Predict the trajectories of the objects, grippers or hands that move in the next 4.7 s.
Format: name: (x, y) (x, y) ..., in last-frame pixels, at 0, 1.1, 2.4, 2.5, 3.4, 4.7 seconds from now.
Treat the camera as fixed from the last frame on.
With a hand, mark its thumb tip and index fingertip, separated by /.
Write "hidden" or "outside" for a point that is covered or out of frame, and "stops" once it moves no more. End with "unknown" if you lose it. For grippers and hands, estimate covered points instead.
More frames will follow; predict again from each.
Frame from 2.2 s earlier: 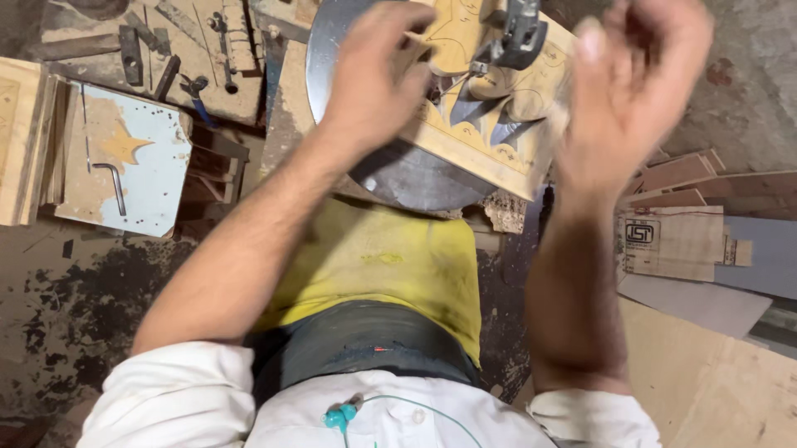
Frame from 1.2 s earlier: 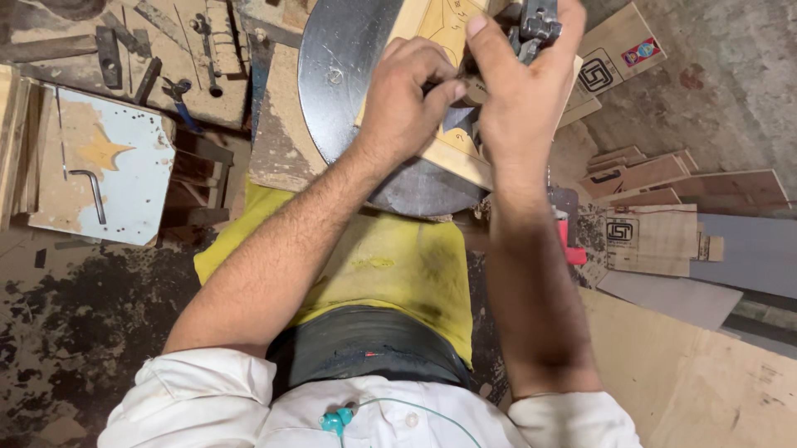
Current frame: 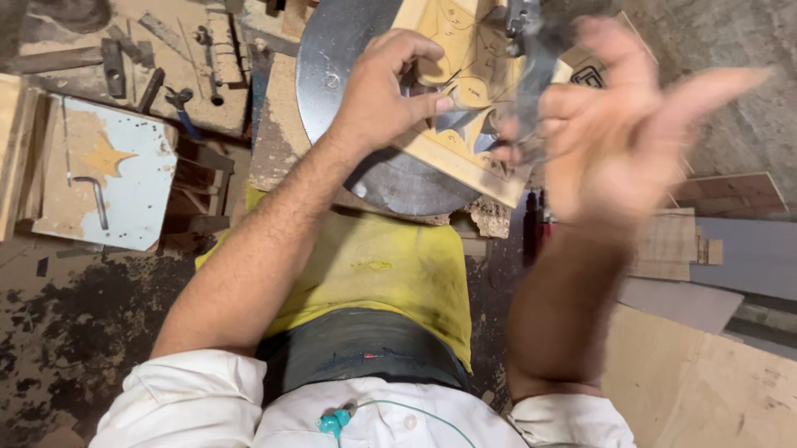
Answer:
wooden board with star-shaped cutouts: (468, 77) (508, 106) (434, 130) (427, 123) (396, 120) (397, 116)
left hand: (445, 97)/(434, 62) (375, 79)/(401, 78) (382, 107)/(424, 99) (381, 113)/(418, 106) (414, 112)/(430, 104) (411, 103)/(426, 93)
right hand: (697, 94)/(581, 41) (579, 182)/(547, 176) (524, 211)/(509, 185) (520, 207)/(503, 179) (498, 194)/(481, 169) (497, 191)/(478, 168)

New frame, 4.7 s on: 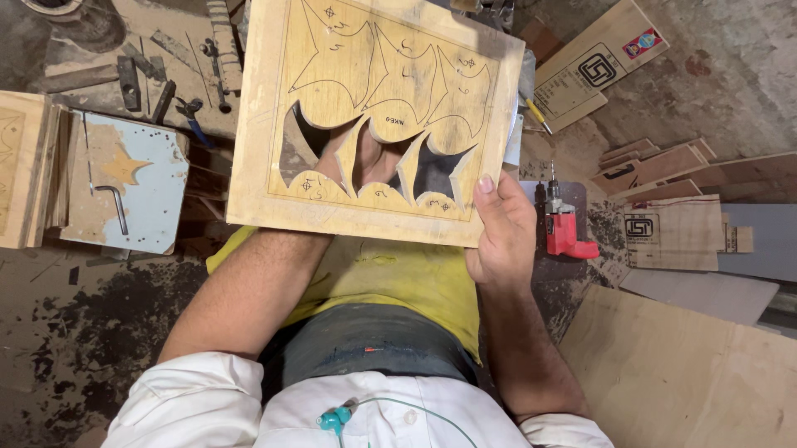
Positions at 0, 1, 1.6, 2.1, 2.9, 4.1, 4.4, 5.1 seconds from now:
wooden board with star-shaped cutouts: (384, 112) (374, 114) (361, 131) (370, 131) (365, 123) (363, 125) (364, 118) (466, 128)
scroll saw arm with blade clamp: (496, 7) (496, 7) (496, 7) (496, 6) (497, 5) (473, 24) stops
left hand: (399, 98)/(414, 87) (256, 98)/(331, 96) (282, 97)/(259, 63) (438, 89)/(434, 41) (454, 76)/(452, 37) (414, 153)/(384, 56) (405, 152)/(394, 52) (412, 119)/(406, 52)
right hand: (486, 181)/(467, 160) (466, 171)/(454, 157) (508, 94)/(523, 85) unknown

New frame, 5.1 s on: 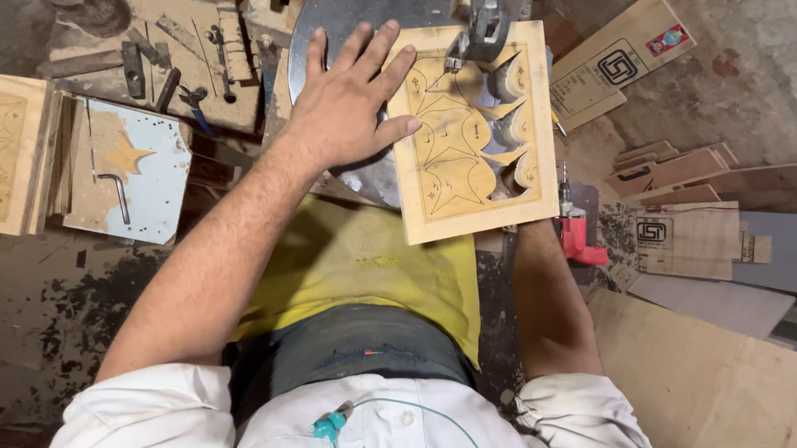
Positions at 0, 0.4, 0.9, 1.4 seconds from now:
wooden board with star-shaped cutouts: (471, 131) (475, 124) (477, 113) (478, 107)
left hand: (411, 122)/(407, 50) (404, 100)/(404, 53) stops
right hand: (515, 151)/(519, 146) (516, 144)/(521, 124) (558, 158)/(573, 139) (408, 200)/(471, 139)

